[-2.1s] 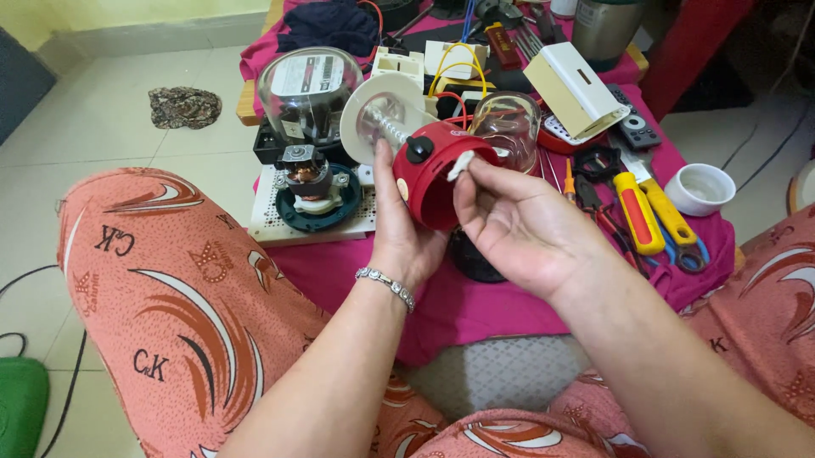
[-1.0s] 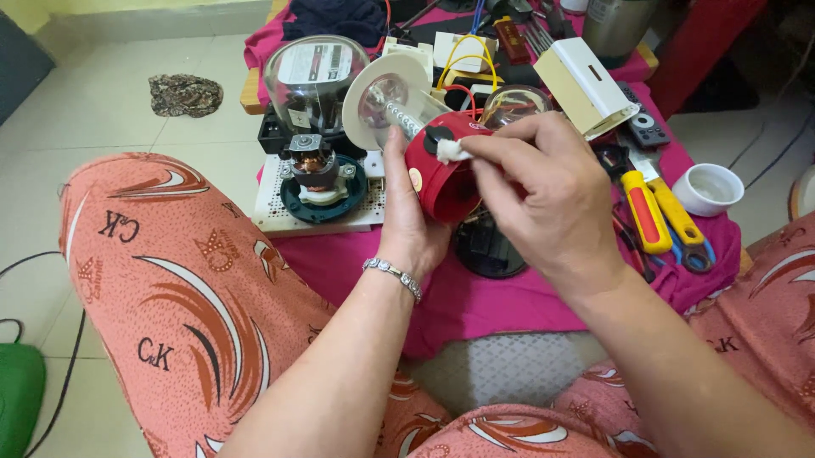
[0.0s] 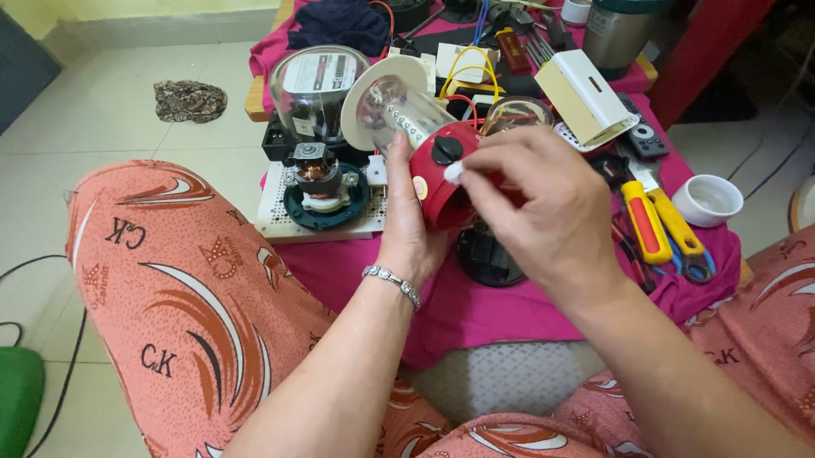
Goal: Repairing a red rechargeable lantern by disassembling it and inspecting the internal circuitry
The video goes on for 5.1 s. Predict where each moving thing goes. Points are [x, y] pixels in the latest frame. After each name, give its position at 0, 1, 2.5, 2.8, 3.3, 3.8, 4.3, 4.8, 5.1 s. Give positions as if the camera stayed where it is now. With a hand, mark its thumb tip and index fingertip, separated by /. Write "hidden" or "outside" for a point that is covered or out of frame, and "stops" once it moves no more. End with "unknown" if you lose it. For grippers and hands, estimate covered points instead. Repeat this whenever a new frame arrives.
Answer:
small white cleaning wad: [453, 172] [495, 202] [470, 172] [477, 169] [487, 164] [489, 171] [485, 180] [484, 181] [460, 206]
left hand: [391, 124]/[451, 131] [387, 125]/[440, 130] [415, 140]/[410, 131] [423, 137]/[421, 152] [430, 140]/[399, 163] [434, 143]/[402, 164] [442, 134]/[392, 154] [444, 127]/[392, 156] [437, 126]/[392, 154]
right hand: [463, 172]/[463, 165] [494, 193]/[492, 175] [485, 182]/[475, 170] [468, 214]/[454, 197] [500, 165]/[504, 160] [497, 175]/[522, 163] [477, 189]/[495, 185] [478, 179]/[500, 171] [459, 205]/[485, 182]

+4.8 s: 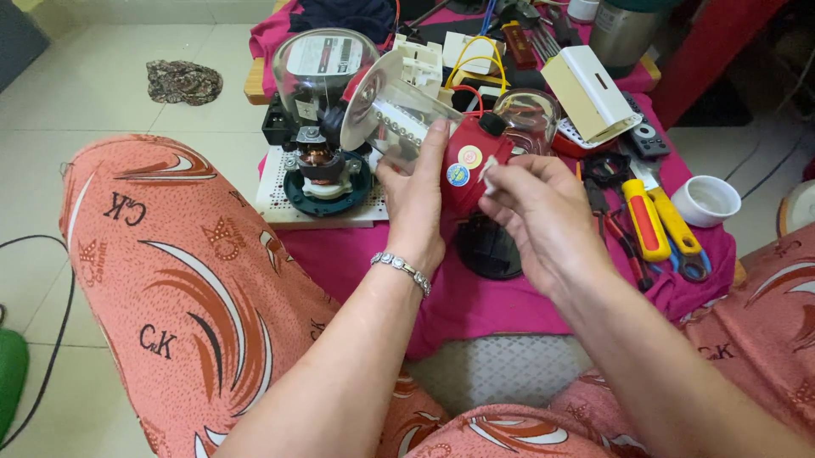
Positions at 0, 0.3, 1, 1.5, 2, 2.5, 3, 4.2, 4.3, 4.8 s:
small white cleaning wad: [490, 172] [465, 196] [608, 168] hidden hidden hidden hidden [600, 190] stops
small circuit board: [486, 209] [486, 209] [486, 209] [486, 209] [488, 207] [489, 208] [493, 207] [487, 217] [486, 220] [468, 227]
left hand: [454, 115]/[396, 144] [446, 113]/[396, 142] [395, 124]/[426, 123] [393, 117]/[446, 113] [399, 119]/[401, 123] [418, 130]/[403, 134] [422, 101]/[427, 132] [410, 100]/[434, 129] [409, 104]/[443, 130] [422, 93]/[384, 114]
right hand: [485, 169]/[507, 163] [464, 195]/[490, 173] [625, 168]/[634, 152] [546, 197]/[528, 168] [513, 213]/[504, 195] [510, 198]/[506, 183] [510, 196]/[511, 179] [493, 229]/[499, 176] [495, 236]/[498, 179] [515, 218]/[504, 195]

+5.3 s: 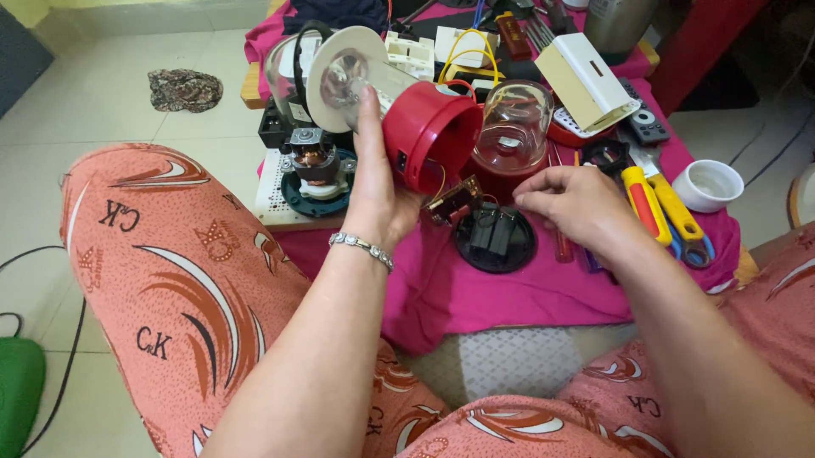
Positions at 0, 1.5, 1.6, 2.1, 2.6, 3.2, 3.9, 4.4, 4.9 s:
red rechargeable lantern: [400, 112] [425, 127] [424, 127] [418, 126] [413, 132] [427, 130] [417, 122] [409, 110] [428, 120]
small circuit board: [453, 201] [468, 216] [474, 210] [470, 200] [490, 191] [482, 184] [498, 180] [505, 159] [510, 168]
left hand: [368, 78]/[365, 106] [390, 101]/[445, 119] [392, 106]/[442, 117] [377, 115]/[428, 123] [398, 97]/[384, 129] [390, 108]/[443, 122] [378, 119]/[419, 119] [377, 99]/[406, 115] [387, 94]/[431, 113]
right hand: [521, 205]/[521, 195] [509, 212]/[519, 199] [519, 203]/[530, 199] [475, 218]/[479, 213] [502, 196]/[505, 199] [496, 192]/[498, 196] [510, 173]/[510, 151] [512, 175]/[518, 163] [521, 157]/[523, 168]

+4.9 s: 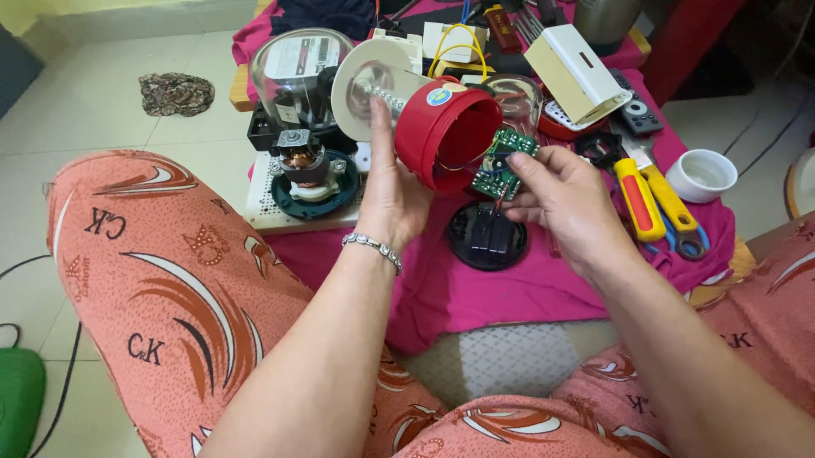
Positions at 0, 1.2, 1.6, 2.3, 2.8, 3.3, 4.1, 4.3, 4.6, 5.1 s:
red rechargeable lantern: [419, 117] [424, 127] [411, 126] [418, 124] [426, 128] [429, 132] [442, 138] stops
left hand: [376, 92]/[423, 110] [396, 94]/[410, 114] [372, 99]/[417, 114] [394, 87]/[410, 117] [396, 85]/[409, 124] [396, 104]/[427, 128] [405, 112]/[448, 117] [406, 114]/[445, 121] [402, 117]/[441, 124] [408, 118]/[436, 124]
right hand: [515, 152]/[518, 163] [499, 173]/[505, 169] [500, 172]/[507, 170] [505, 169]/[508, 161] [498, 168]/[506, 169] [498, 174]/[508, 177] [502, 174]/[518, 164] [499, 171]/[518, 163] [494, 163]/[512, 158] [491, 170]/[500, 164]

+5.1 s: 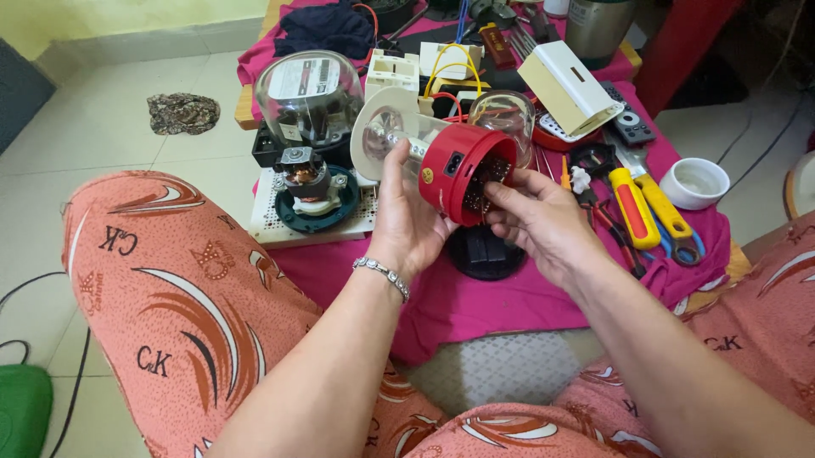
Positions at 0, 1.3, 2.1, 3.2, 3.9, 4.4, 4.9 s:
red rechargeable lantern: [434, 155] [413, 153] [404, 144] [396, 134] [408, 136] [405, 135] [417, 143]
small circuit board: [486, 184] [467, 183] [457, 169] [452, 151] [469, 161] [466, 162] [481, 178]
black battery pack: [484, 244] [484, 244] [494, 225] [510, 206] [524, 204] [511, 184] [515, 179]
left hand: [405, 138]/[433, 142] [382, 132]/[423, 145] [366, 123]/[416, 140] [351, 130]/[413, 120] [370, 115]/[420, 129] [369, 117]/[409, 127] [388, 119]/[384, 138]
right hand: [487, 185]/[495, 179] [512, 203]/[521, 188] [503, 269]/[500, 203] [531, 170]/[489, 192] [527, 171]/[500, 185] [532, 183]/[513, 179] [528, 160]/[512, 175]

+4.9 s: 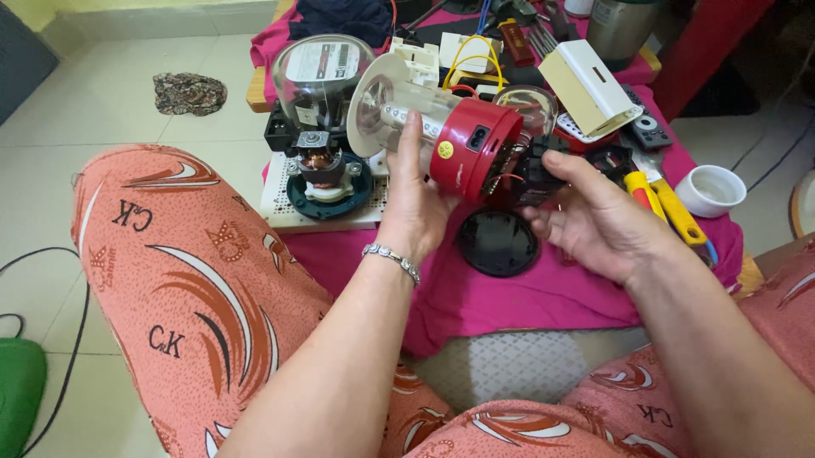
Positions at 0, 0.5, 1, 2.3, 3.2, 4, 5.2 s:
red rechargeable lantern: [438, 130] [446, 133] [442, 135] [438, 133] [436, 130] [441, 133] [455, 136]
black battery pack: [539, 172] [528, 173] [520, 171] [512, 158] [524, 152] [517, 157] [500, 161]
left hand: [414, 102]/[401, 124] [432, 109]/[404, 134] [425, 106]/[404, 135] [412, 93]/[393, 143] [407, 94]/[394, 137] [423, 103]/[396, 136] [409, 104]/[459, 122]
right hand: [551, 153]/[531, 168] [547, 147]/[519, 170] [540, 148]/[517, 163] [493, 189]/[509, 155] [524, 156]/[521, 159] [507, 166]/[505, 165] [498, 162]/[545, 125]

